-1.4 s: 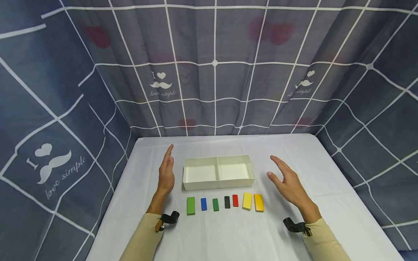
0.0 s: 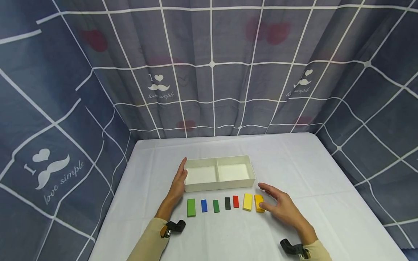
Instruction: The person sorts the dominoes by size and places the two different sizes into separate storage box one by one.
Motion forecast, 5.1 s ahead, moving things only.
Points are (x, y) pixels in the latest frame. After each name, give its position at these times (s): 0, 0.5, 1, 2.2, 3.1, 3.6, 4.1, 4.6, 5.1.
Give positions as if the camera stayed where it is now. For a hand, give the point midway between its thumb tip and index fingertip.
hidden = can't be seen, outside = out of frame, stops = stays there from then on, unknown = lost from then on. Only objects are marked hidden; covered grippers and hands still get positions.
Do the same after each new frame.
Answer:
large orange-yellow domino: (259, 203) (259, 203) (260, 204) (264, 182) (248, 168) (239, 167) (233, 168) (228, 168) (224, 169)
right hand: (258, 197) (258, 204) (259, 204) (266, 183) (250, 169) (239, 168) (233, 169) (228, 169) (224, 169)

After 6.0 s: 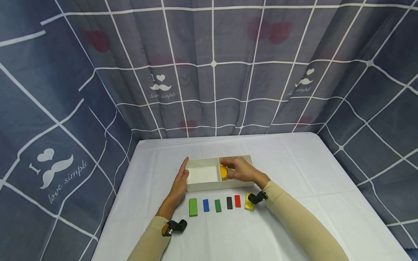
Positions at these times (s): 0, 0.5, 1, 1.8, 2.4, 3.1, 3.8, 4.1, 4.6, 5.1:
right hand: (222, 171) (221, 173) (220, 173) (228, 169) (240, 171) (254, 178) (259, 186) (258, 188) (258, 193) (252, 200)

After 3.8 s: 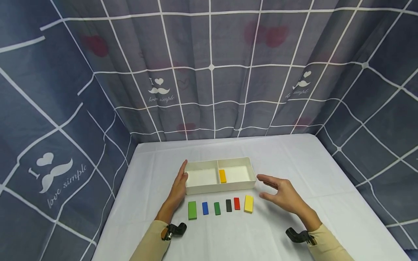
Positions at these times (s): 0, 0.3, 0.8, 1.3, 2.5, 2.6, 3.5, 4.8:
large yellow domino: (249, 204) (249, 204) (249, 204) (249, 204) (249, 203) (250, 203) (255, 195) (252, 178)
right hand: (258, 188) (257, 189) (257, 194) (251, 202) (249, 205) (250, 205) (256, 197) (252, 180)

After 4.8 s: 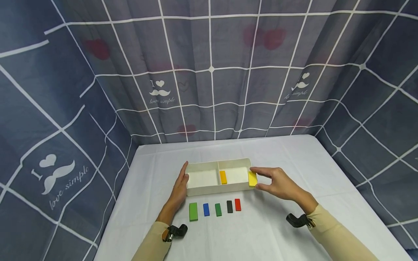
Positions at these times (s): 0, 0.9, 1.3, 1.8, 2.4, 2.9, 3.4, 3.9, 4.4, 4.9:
large yellow domino: (252, 178) (241, 173) (239, 173) (236, 173) (232, 174) stops
right hand: (253, 180) (241, 174) (238, 174) (235, 173) (230, 173) stops

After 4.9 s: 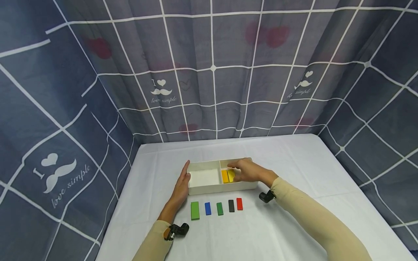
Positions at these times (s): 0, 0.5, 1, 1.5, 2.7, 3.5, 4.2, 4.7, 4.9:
right hand: (229, 175) (233, 170) (231, 173) (226, 180) (213, 200) (203, 206) (197, 208) (194, 212) (194, 213)

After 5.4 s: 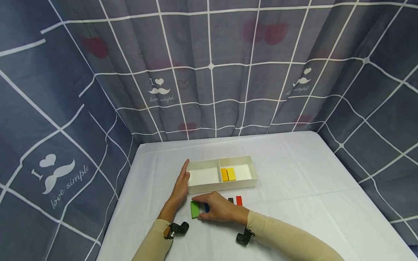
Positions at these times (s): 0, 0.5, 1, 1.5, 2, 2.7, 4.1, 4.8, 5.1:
large light green domino: (195, 210) (196, 208) (199, 202) (206, 191) (215, 181) (230, 175) (240, 172) stops
right hand: (192, 212) (194, 209) (198, 203) (205, 192) (216, 182) (230, 175) (239, 172) stops

